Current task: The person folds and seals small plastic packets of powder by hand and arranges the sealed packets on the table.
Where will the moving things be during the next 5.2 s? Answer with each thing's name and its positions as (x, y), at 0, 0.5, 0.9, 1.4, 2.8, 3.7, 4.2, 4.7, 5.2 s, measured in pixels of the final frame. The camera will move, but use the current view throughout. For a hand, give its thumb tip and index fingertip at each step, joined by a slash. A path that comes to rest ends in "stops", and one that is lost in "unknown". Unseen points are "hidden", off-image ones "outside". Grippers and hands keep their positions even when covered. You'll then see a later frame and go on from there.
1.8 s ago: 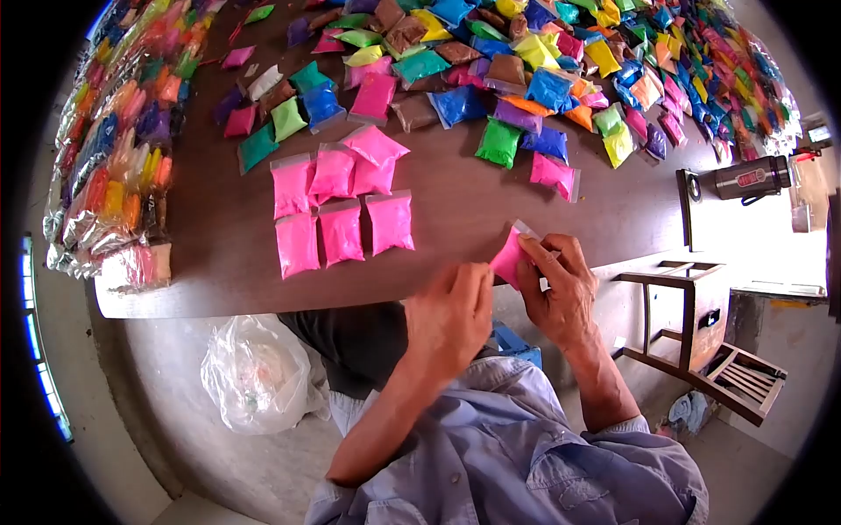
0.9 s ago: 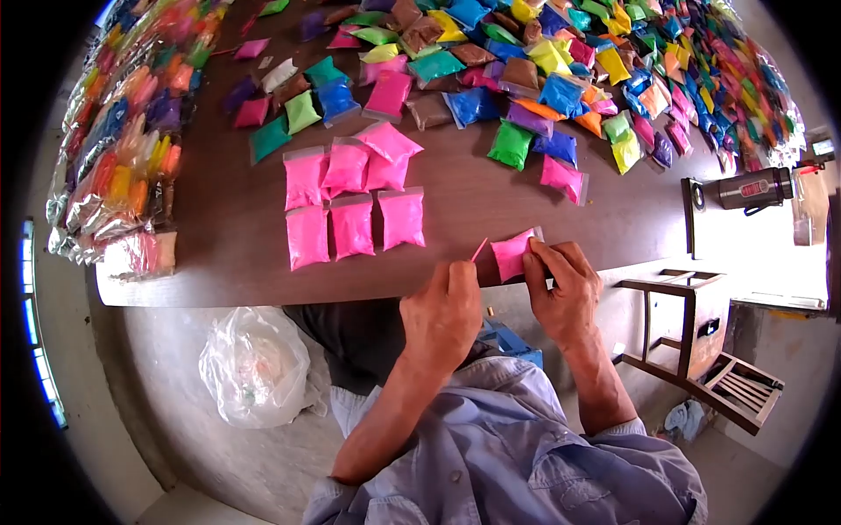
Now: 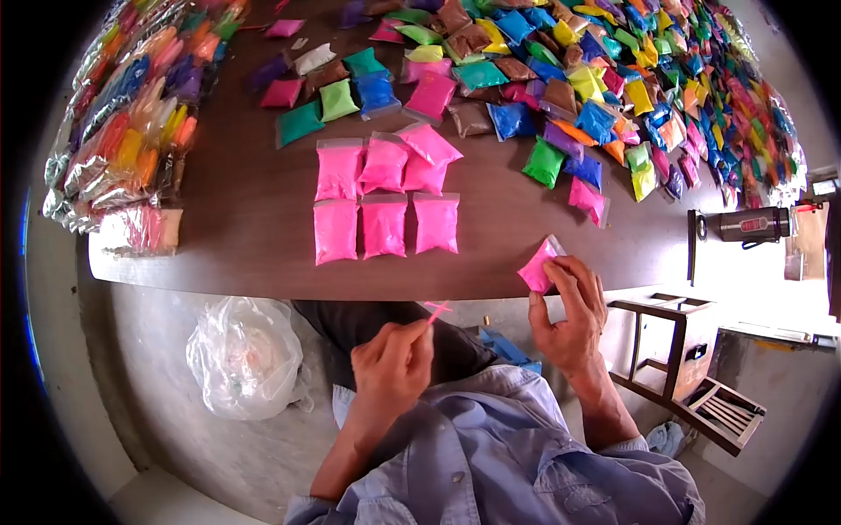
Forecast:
pink powder packet: (541, 266) (525, 256) (404, 229) (382, 224) stops
pink powder packet: hidden hidden hidden hidden (697, 151) (706, 143) (582, 203) (498, 239) (495, 242)
pink plastic knife: (435, 314) (231, 237) (227, 215) (226, 214) (240, 206) (235, 216) (238, 210) (232, 212) (244, 211)
left hand: (427, 329)/(424, 329) (231, 249)/(230, 249) (231, 226)/(229, 228) (232, 229)/(229, 229) (237, 218)/(233, 217) (232, 229)/(225, 226) (235, 227)/(233, 224) (233, 228)/(230, 224) (244, 226)/(238, 222)
right hand: (536, 297)/(551, 266) (529, 286)/(532, 261) (411, 264)/(394, 239) (391, 251)/(375, 227) (702, 162)/(710, 158) (711, 148)/(704, 146) (594, 210)/(580, 196) (506, 252)/(491, 253) (506, 259)/(491, 253)

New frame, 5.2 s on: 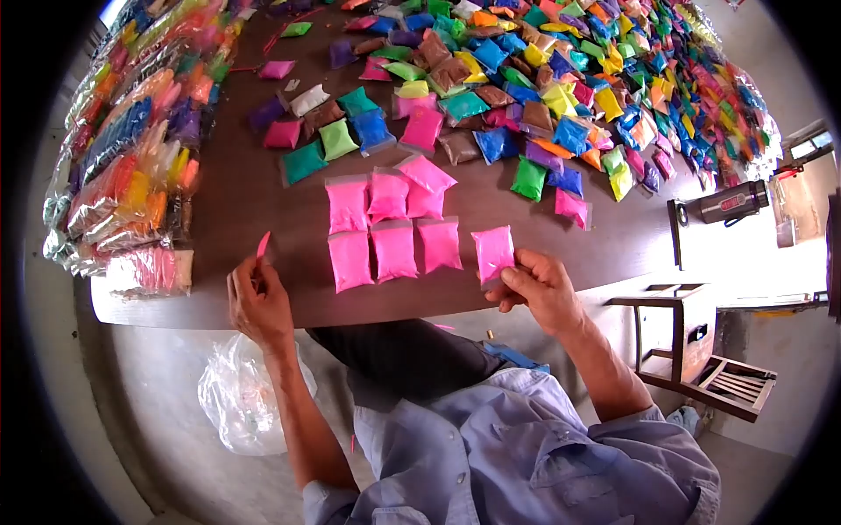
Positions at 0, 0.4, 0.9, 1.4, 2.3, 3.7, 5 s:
pink powder packet: (494, 255) (500, 263) (506, 290) (512, 282) (510, 301) (519, 301) (512, 282)
left hand: (261, 262)/(254, 259) (242, 282)/(237, 280) (507, 295)/(500, 287) (508, 290)/(495, 276) (501, 281)/(497, 283) (506, 287)/(498, 300) (520, 293)/(510, 287)
right hand: (505, 268)/(491, 265) (518, 275)/(508, 270) (530, 289)/(515, 275) (528, 274)/(522, 265) (520, 288)/(516, 283) (525, 276)/(520, 276) (526, 267)/(523, 276)

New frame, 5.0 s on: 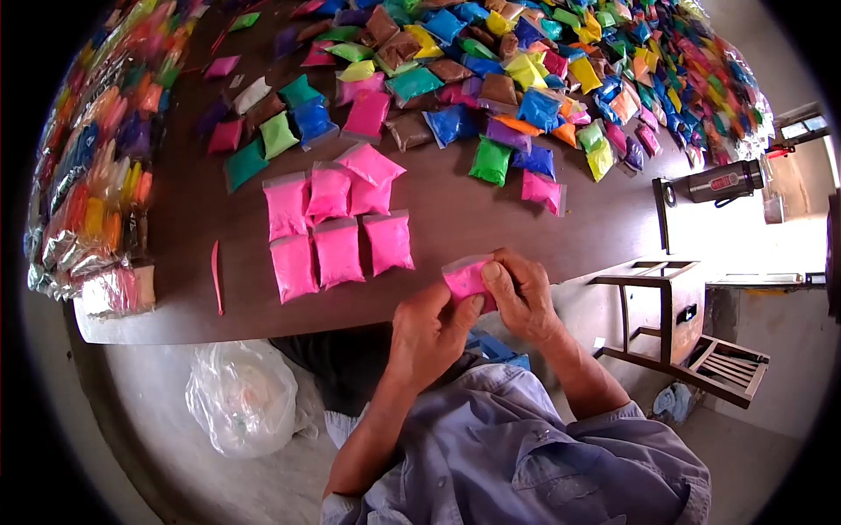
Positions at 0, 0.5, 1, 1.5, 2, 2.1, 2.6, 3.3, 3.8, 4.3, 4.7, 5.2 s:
pink powder packet: (470, 282) (472, 272) (477, 266) (479, 280) (477, 289) (478, 291) (475, 304) (467, 310) (472, 308) (472, 305) (471, 311) (470, 292)
left hand: (479, 296)/(468, 288) (477, 296)/(457, 309) (471, 294)/(454, 309) (472, 301)/(463, 299) (471, 301)/(461, 299) (472, 297)/(462, 299) (465, 293)/(462, 300) (458, 289)/(458, 295) (455, 288)/(455, 302) (451, 288)/(455, 300) (453, 286)/(453, 288) (448, 281)/(442, 289)
right hand: (486, 266)/(484, 274) (486, 266)/(486, 272) (488, 261)/(491, 267) (486, 271)/(483, 269) (484, 277)/(479, 271) (484, 278)/(481, 271) (478, 286)/(478, 283) (472, 290)/(477, 289) (480, 280)/(481, 282) (488, 274)/(484, 278) (488, 275)/(489, 284) (488, 263)/(484, 266)

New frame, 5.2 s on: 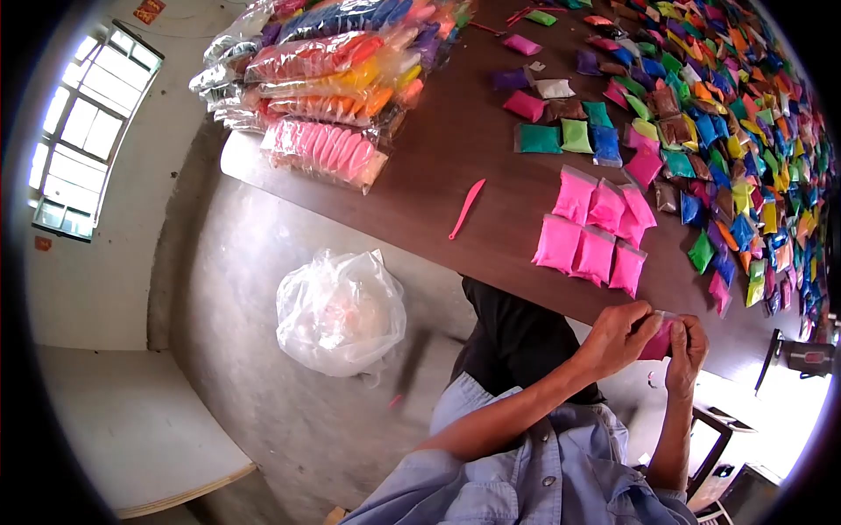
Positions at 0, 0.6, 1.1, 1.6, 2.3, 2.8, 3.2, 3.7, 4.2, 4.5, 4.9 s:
pink powder packet: (658, 336) (664, 327) (662, 322) (666, 321) (672, 322) (665, 330) (662, 336) (656, 343) (658, 333) (667, 324) (672, 327)
left hand: (655, 319)/(644, 323) (658, 327)/(640, 332) (660, 339)/(649, 331) (663, 339)/(656, 330) (668, 329)/(661, 324) (662, 326)/(654, 329) (663, 326)/(654, 330) (662, 325)/(654, 330) (654, 321)/(650, 321) (617, 337)/(617, 322) (478, 220)/(468, 210)
right hand: (680, 321)/(672, 323) (675, 326)/(668, 331) (673, 324)/(665, 328) (674, 326)/(666, 329) (669, 330)/(664, 323) (668, 332)/(664, 322) (670, 332)/(664, 324) (669, 331)/(664, 331) (669, 328)/(664, 329) (683, 320)/(688, 309) (689, 326)/(695, 312)

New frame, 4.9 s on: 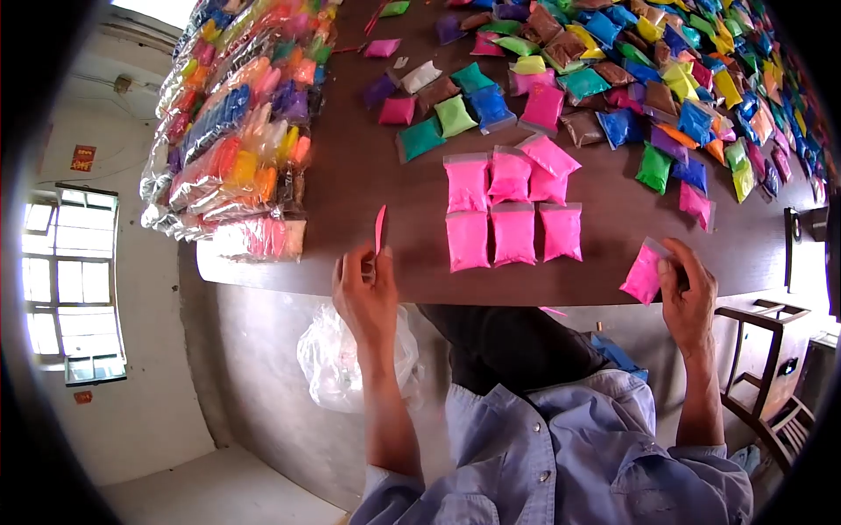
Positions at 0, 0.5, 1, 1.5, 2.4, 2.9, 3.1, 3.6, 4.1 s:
pink powder packet: (645, 272) (651, 274) (651, 293) (661, 296) (663, 286) stops
pink plastic knife: (380, 232) (360, 238) (636, 310) (654, 307) (664, 283) (674, 282) (671, 291) (675, 293) hidden
left hand: (384, 251)/(371, 247) (364, 261)/(369, 257) (627, 318)/(629, 309) (639, 320)/(646, 311) (657, 295)/(660, 297) (662, 303)/(672, 287) (659, 308)/(662, 307) (669, 304)/(676, 300) (667, 297)/(670, 290)
right hand: (665, 263)/(668, 243) (668, 269)/(672, 249) (671, 293)/(676, 285) (676, 303)/(672, 313) stops

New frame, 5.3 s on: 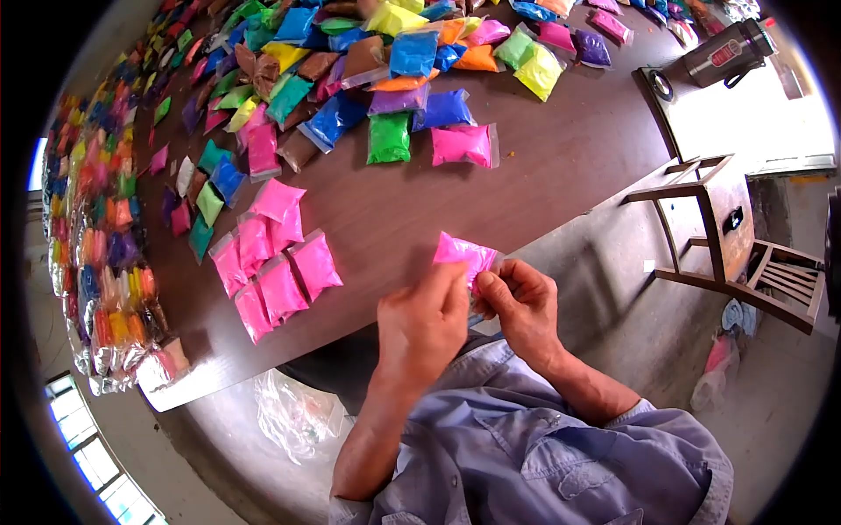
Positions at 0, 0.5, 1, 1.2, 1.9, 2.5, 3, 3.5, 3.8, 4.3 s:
pink powder packet: (465, 260) (469, 258) (466, 256) (467, 263) (466, 262) (469, 262) (481, 254) (401, 264) (400, 266) (395, 271)
pink plastic knife: hidden hidden hidden (439, 232) (454, 240) (465, 246) (394, 265) (262, 359) (208, 355) (199, 329)
left hand: (459, 278)/(459, 269) (452, 276)/(454, 248) (482, 284)/(491, 264) (436, 252)/(439, 241) (429, 268)/(430, 261) (453, 276)/(454, 255) (386, 281)/(380, 281) (263, 375)/(259, 368) (210, 366)/(211, 361) (201, 339)/(201, 335)
right hand: (482, 277)/(479, 282) (487, 275)/(487, 280) (489, 275)/(487, 279) (490, 277)/(488, 279) (491, 271)/(490, 277) (485, 278)/(484, 280) (507, 271)/(518, 271) (431, 245)/(418, 219) (411, 312)/(395, 264) (405, 309)/(392, 260)

